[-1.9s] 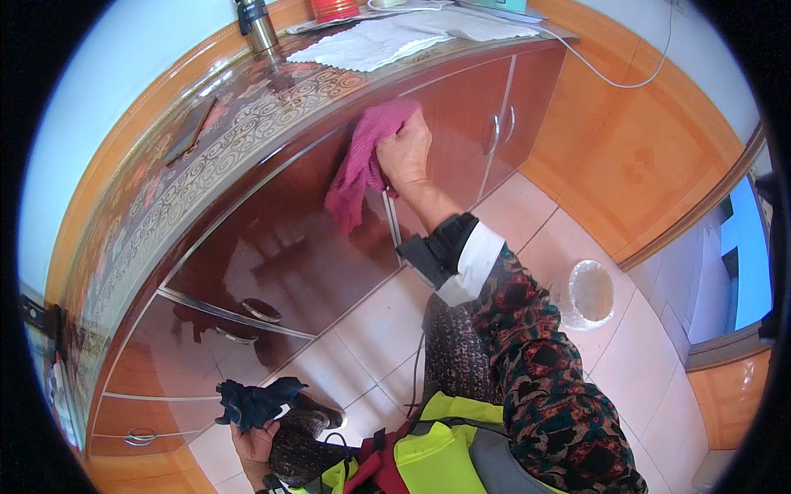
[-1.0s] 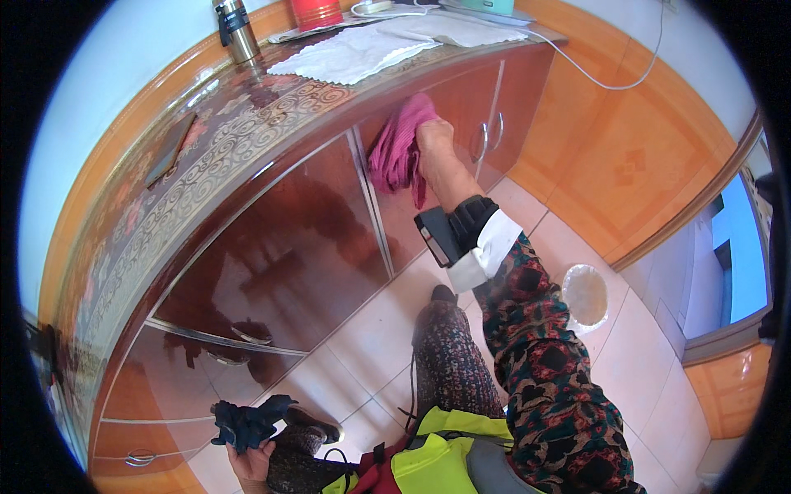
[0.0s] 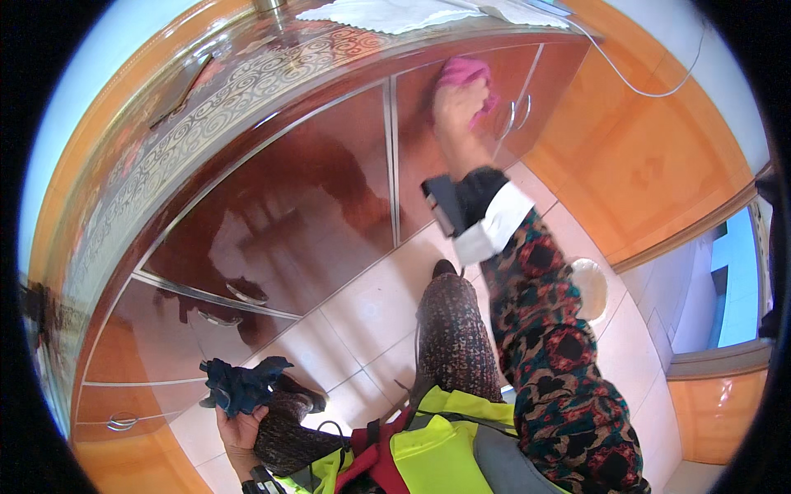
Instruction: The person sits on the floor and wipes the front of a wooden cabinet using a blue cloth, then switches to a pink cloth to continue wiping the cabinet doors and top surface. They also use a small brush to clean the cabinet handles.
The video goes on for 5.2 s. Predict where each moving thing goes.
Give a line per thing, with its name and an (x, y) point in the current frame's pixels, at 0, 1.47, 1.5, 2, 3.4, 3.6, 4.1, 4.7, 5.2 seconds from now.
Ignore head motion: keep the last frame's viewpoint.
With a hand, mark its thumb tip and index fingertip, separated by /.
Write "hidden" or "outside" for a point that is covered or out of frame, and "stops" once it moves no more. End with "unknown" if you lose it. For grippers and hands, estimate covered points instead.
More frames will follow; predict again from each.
pink cloth: (470, 80) (332, 239) (333, 236) (275, 199) (207, 292) (214, 313) (301, 327) (243, 312) (277, 313)
dark blue cloth: (245, 384) (233, 390) (233, 391) (236, 387) (228, 394) (228, 397) (225, 398) stops
left hand: (218, 397)/(232, 380) (214, 402)/(229, 384) (214, 403)/(229, 384) (219, 398)/(233, 380) (213, 403)/(228, 384) (213, 406)/(228, 387) stops
right hand: (442, 87)/(463, 81) (354, 206)/(363, 195) (356, 200)/(365, 189) (257, 241)/(254, 210) (218, 274)/(189, 275) (227, 309)/(200, 295) (285, 306)/(278, 297) (242, 277)/(241, 278) (272, 282)/(268, 287)

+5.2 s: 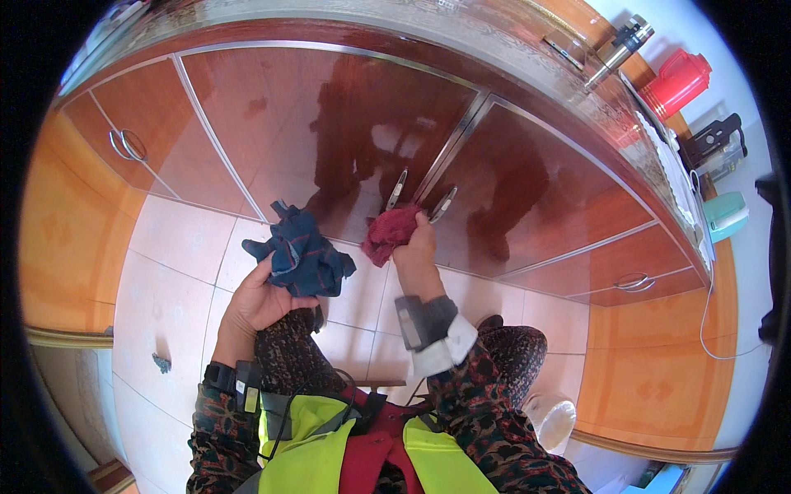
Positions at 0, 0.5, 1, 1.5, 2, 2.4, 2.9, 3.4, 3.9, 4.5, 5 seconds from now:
pink cloth: (389, 232) (392, 215) (391, 210) (386, 225) (380, 225) (389, 212) (389, 222) (430, 155) (391, 220) (397, 225) (404, 291)
dark blue cloth: (300, 253) (310, 257) (303, 258) (301, 258) (311, 256) (308, 258) (312, 257) (312, 257) (311, 266) (331, 285) (339, 292)
left hand: (278, 249)/(308, 243) (283, 254)/(313, 248) (283, 254)/(310, 249) (279, 255)/(307, 248) (288, 254)/(313, 246) (289, 257)/(313, 250) (291, 257)/(319, 253) (292, 257)/(319, 252) (288, 265)/(318, 259) (318, 289)/(337, 271) (323, 289)/(330, 271)
right hand: (417, 210)/(405, 208) (420, 190)/(411, 186) (410, 190)/(406, 186) (397, 208)/(401, 202) (400, 198)/(402, 196) (408, 199)/(415, 187) (402, 208)/(404, 196) (455, 130)/(464, 122) (419, 201)/(425, 194) (421, 196)/(397, 194) (402, 272)/(389, 262)

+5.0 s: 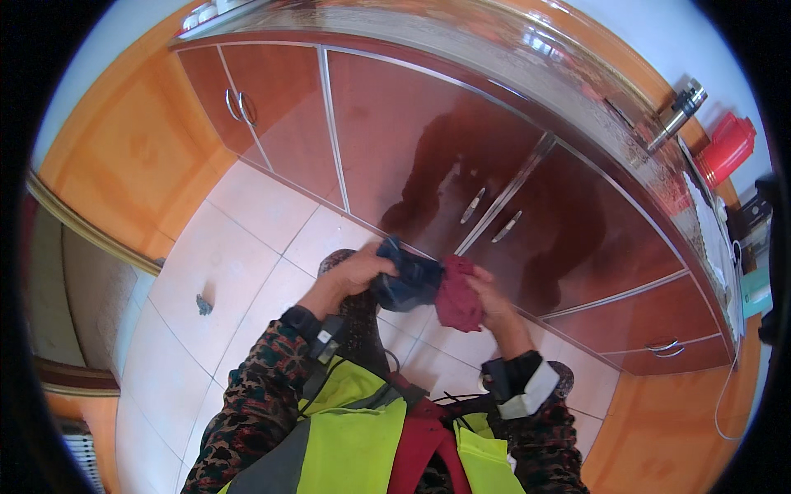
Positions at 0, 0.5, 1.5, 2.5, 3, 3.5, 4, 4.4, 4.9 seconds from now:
pink cloth: (459, 295) (552, 331) (549, 324) (569, 330) (561, 341) (562, 338) (566, 338) (568, 348) (588, 367)
dark blue cloth: (405, 277) (383, 107) (472, 148) (448, 255) (446, 227) (466, 172) (502, 137) (595, 213) (626, 270)
left hand: (393, 269)/(403, 259) (391, 118)/(372, 97) (473, 154)/(459, 133) (447, 246)/(442, 245) (447, 207)/(437, 206) (458, 150)/(438, 140) (520, 139)/(504, 113) (603, 219)/(612, 191) (608, 290)/(630, 279)
right hand: (462, 277)/(453, 268) (565, 317)/(547, 305) (567, 316)/(563, 304) (583, 322)/(577, 310) (577, 329)/(576, 321) (576, 326)/(576, 317) (578, 327)/(579, 318) (579, 336)/(580, 328) (605, 367)/(605, 362)

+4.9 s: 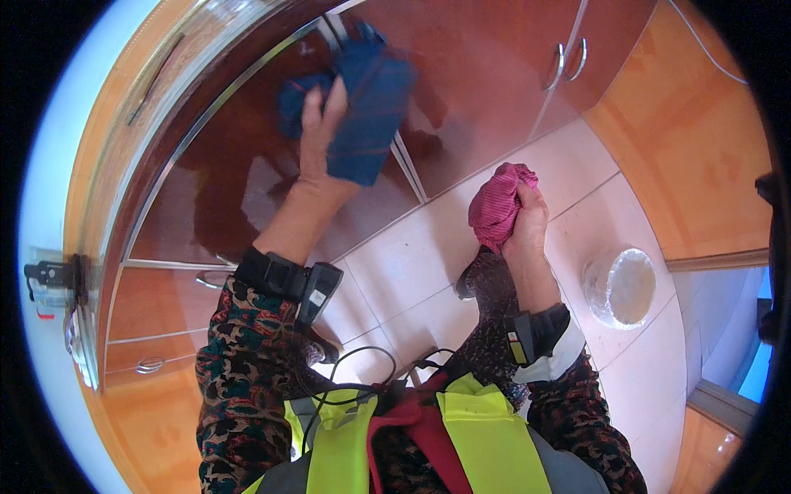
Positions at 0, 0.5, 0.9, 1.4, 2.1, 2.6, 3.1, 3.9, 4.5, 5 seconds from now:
pink cloth: (497, 205) (479, 199) (481, 197) (492, 209) (469, 201) (468, 210) (455, 200) (477, 198) (459, 204) (460, 206)
dark blue cloth: (360, 105) (401, 185) (363, 51) (373, 191) (303, 177) (280, 241) (334, 236) (279, 239) (275, 237) (319, 219)
left hand: (382, 142)/(377, 102) (389, 209)/(400, 194) (294, 123)/(324, 97) (359, 213)/(373, 197) (276, 222)/(284, 199) (296, 225)/(282, 213) (326, 231)/(314, 236) (288, 248)/(258, 242) (279, 235)/(247, 248) (295, 218)/(294, 227)
right hand: (516, 180)/(511, 174) (499, 175)/(495, 170) (495, 172)/(492, 167) (506, 182)/(503, 176) (480, 171)/(476, 166) (474, 181)/(470, 173) (461, 174)/(456, 166) (483, 171)/(477, 162) (463, 174)/(458, 165) (464, 179)/(457, 168)

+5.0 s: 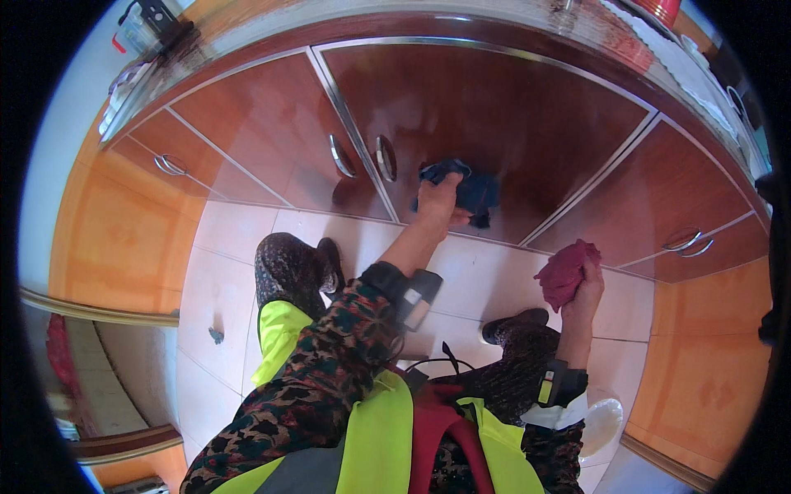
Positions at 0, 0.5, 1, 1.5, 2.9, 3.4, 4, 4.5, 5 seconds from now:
pink cloth: (564, 273) (552, 267) (567, 278) (561, 273) (549, 266) (555, 271) (546, 268) (540, 264) (419, 252)
dark blue cloth: (465, 189) (427, 161) (442, 194) (417, 154) (356, 181) (396, 210) (381, 190) (394, 204) (290, 221)
left hand: (454, 172)/(435, 175) (433, 153)/(390, 143) (441, 178)/(418, 175) (433, 159)/(388, 143) (356, 179)/(338, 174) (386, 193)/(375, 191) (366, 166)/(366, 171) (375, 172)/(372, 181) (288, 209)/(283, 203)
right hand: (584, 258)/(582, 246) (571, 249)/(569, 238) (586, 260)/(585, 248) (579, 255)/(576, 244) (567, 247)/(567, 236) (573, 254)/(571, 244) (564, 252)/(562, 242) (554, 247)/(550, 235) (428, 223)/(421, 216)

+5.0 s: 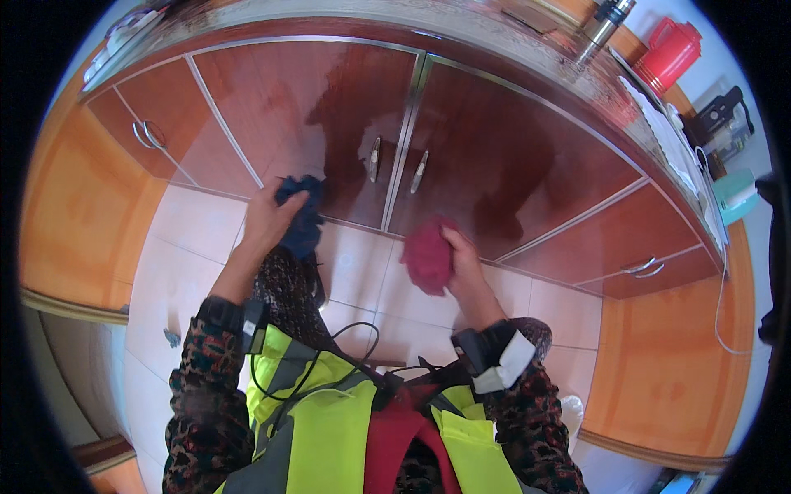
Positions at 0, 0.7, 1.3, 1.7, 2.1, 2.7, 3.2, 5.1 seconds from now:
pink cloth: (428, 257) (394, 172) (317, 268) (303, 269) (379, 248) (360, 242) outside hidden
dark blue cloth: (300, 212) (258, 222) (328, 226) (306, 205) (360, 179) (249, 243) (184, 133) hidden
left hand: (302, 200)/(292, 193) (265, 223)/(251, 212) (303, 237)/(327, 235) (281, 190)/(316, 207) (334, 185)/(357, 183) (230, 230)/(239, 221) (172, 150)/(167, 122) (202, 338)/(187, 328)
right hand: (440, 231)/(431, 224) (413, 159)/(414, 150) (297, 281)/(298, 252) (508, 288)/(513, 260) (448, 267)/(421, 254) (366, 239)/(368, 225) outside outside

